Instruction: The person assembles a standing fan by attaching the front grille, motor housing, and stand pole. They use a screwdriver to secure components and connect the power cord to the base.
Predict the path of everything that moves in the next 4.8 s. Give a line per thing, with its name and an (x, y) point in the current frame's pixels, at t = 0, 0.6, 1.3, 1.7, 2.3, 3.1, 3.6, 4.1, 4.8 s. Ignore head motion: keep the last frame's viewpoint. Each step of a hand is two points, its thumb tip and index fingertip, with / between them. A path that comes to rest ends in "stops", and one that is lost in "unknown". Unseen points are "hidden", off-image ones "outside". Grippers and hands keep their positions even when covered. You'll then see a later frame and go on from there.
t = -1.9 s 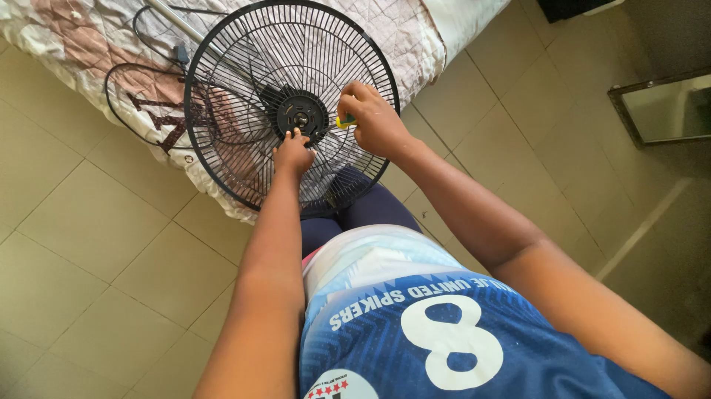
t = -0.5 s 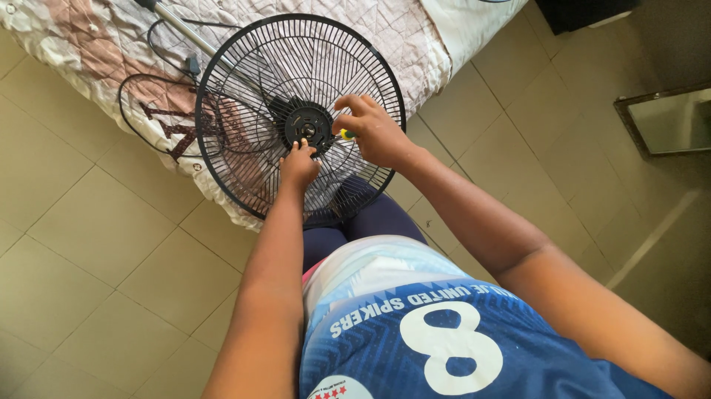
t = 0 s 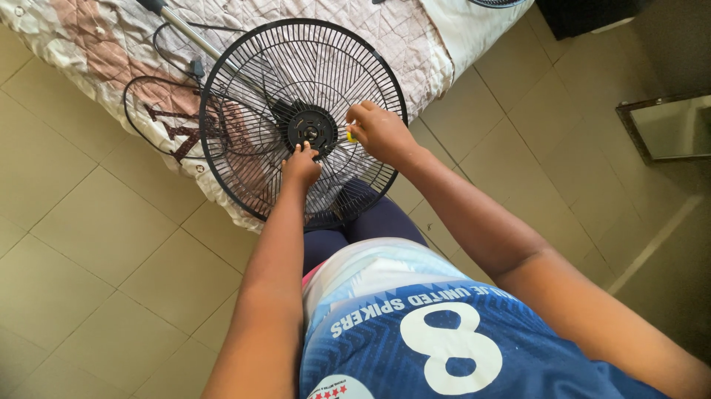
yellow and green screwdriver: (350, 135) (345, 129) (344, 125) (344, 127) (348, 127) (375, 135) (365, 146) (366, 145) (361, 148)
black rear fan grille: (304, 124) (304, 123) (301, 119) (301, 123) (300, 124) (293, 133) (297, 136) stops
right hand: (350, 131)/(351, 123) (352, 129)/(345, 123) (344, 133)/(345, 109) (352, 134)/(338, 120) (349, 125)/(352, 115) (387, 127)/(390, 123) (375, 141)/(378, 137) (374, 141)/(377, 136) (366, 149)/(370, 138)

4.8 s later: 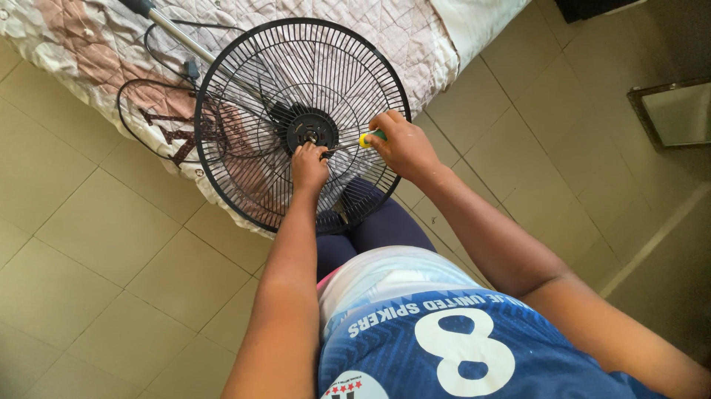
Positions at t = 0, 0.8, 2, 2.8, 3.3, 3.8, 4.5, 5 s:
yellow and green screwdriver: (366, 140) (358, 143) (359, 135) (390, 64) (372, 21) (376, 13) (408, 69) (475, 20)
black rear fan grille: (303, 126) (302, 126) (298, 123) (290, 100) (290, 100) (290, 100) (291, 88) (273, 22)
left hand: (325, 160)/(325, 149) (325, 161)/(324, 150) (321, 159)/(322, 146) (303, 104)/(305, 93) outside (201, 86)/(176, 64) (190, 114)/(173, 116) outside/(55, 39)
right hand: (371, 140)/(375, 129) (368, 147)/(361, 139) (372, 141)/(369, 134) (420, 58)/(421, 49) (406, 25)/(405, 24) (403, 27)/(382, 25) (392, 82)/(398, 69) (449, 38)/(458, 24)

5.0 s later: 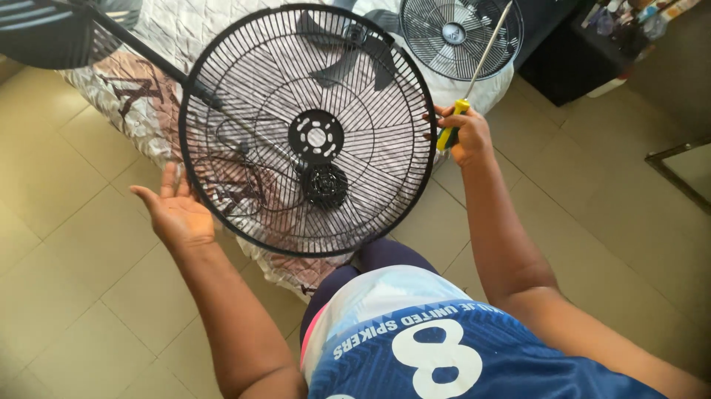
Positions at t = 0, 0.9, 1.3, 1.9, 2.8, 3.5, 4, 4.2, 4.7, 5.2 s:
yellow and green screwdriver: (461, 107) (514, 15) (484, 46) (456, 81) (437, 126) (382, 205) (349, 177) (343, 178) (338, 188) (319, 218)
black rear fan grille: (311, 133) (379, 35) (381, 65) (367, 97) (316, 134) stops
fan stand pole with motor housing and cord: (228, 119) (228, 119) (228, 119) (228, 119) (228, 119) (228, 119) (228, 119) (228, 119) (244, 120) (234, 146)
left hand: (132, 189)/(176, 162) (266, 63)/(274, 63) (287, 81)/(295, 92) (288, 92)/(290, 113) (237, 199)/(251, 185) (282, 230)/(283, 226) (243, 159)/(243, 158) (242, 143)/(241, 143) (241, 118)/(246, 123) (240, 140)/(236, 146)
right hand: (444, 123)/(448, 112) (492, 29)/(501, 16) (468, 58)/(474, 49) (446, 93)/(448, 85) (427, 140)/(428, 132) (374, 224)/(374, 214) (334, 189)/(343, 168) (327, 184)/(343, 168) (321, 188)/(338, 178) (305, 220)/(314, 218)

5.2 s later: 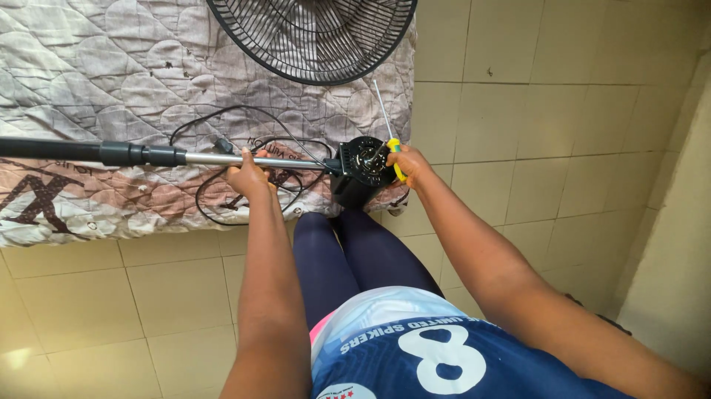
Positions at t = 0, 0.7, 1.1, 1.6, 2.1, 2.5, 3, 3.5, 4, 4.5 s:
yellow and green screwdriver: (394, 145) (404, 153) (388, 186) (385, 189) (388, 190) (387, 188) (387, 188) (387, 188) (374, 170) (356, 175)
fan stand pole with motor housing and cord: (253, 161) (261, 156) (257, 139) (260, 146) (259, 148) (260, 149) (260, 149) (261, 148) (262, 150) (257, 153)
left hand: (245, 147)/(247, 154) (257, 146)/(254, 150) (290, 165)/(291, 162) (304, 159)/(304, 155) (303, 159)/(305, 154) (303, 160)/(306, 154) (303, 158)/(305, 153) stops
right hand: (388, 162)/(386, 147) (393, 167)/(394, 156) (393, 194)/(390, 176) (390, 198)/(388, 179) (394, 198)/(391, 180) (392, 197)/(390, 178) (393, 197)/(391, 178) (391, 194)/(389, 177) (371, 172)/(374, 161) (356, 176)/(357, 161)

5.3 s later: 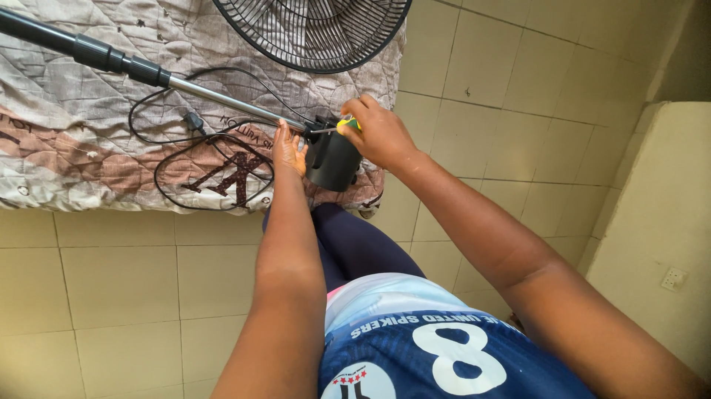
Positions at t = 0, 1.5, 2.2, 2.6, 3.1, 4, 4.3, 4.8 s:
yellow and green screwdriver: (343, 126) (354, 127) (350, 124) (352, 127) (357, 131) (373, 116) (349, 78) (304, 82)
left hand: (281, 122)/(283, 123) (309, 137)/(306, 131) (304, 140)/(303, 129) (303, 140)/(303, 130) (307, 143)/(304, 131) (288, 120)/(284, 113) (219, 82)/(218, 77) (188, 39)/(177, 39)
right hand: (344, 139)/(343, 121) (359, 136)/(361, 112) (353, 126)/(367, 109) (363, 133)/(361, 118) (362, 129)/(364, 116) (397, 120)/(396, 109) (380, 67)/(365, 69) (325, 72)/(314, 73)

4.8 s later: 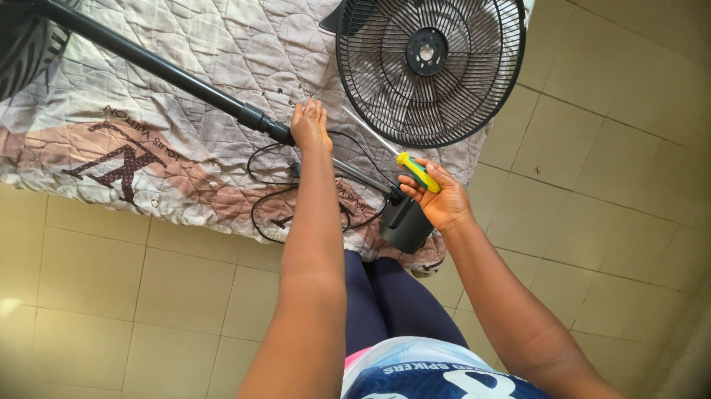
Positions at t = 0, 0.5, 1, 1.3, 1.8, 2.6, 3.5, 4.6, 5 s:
yellow and green screwdriver: (404, 161) (429, 167) (425, 183) (407, 137) (387, 112) (391, 119) stops
fan stand pole with motor housing and cord: (344, 168) (344, 168) (344, 168) (344, 168) (323, 170) (324, 188) stops
left hand: (312, 107)/(301, 103) (329, 171)/(328, 169) (348, 172)/(346, 172) (334, 177)/(335, 180) (345, 181)/(343, 182) (334, 180)/(343, 195) (334, 177)/(341, 197) (340, 177)/(344, 197) (343, 176)/(345, 195)
right hand: (432, 165)/(420, 161) (449, 189)/(435, 164) (425, 206)/(425, 176) (409, 156)/(413, 131) (396, 151)/(401, 133) (371, 224)/(370, 207) (374, 227)/(374, 212) (382, 229)/(380, 219) (380, 227)/(380, 212)

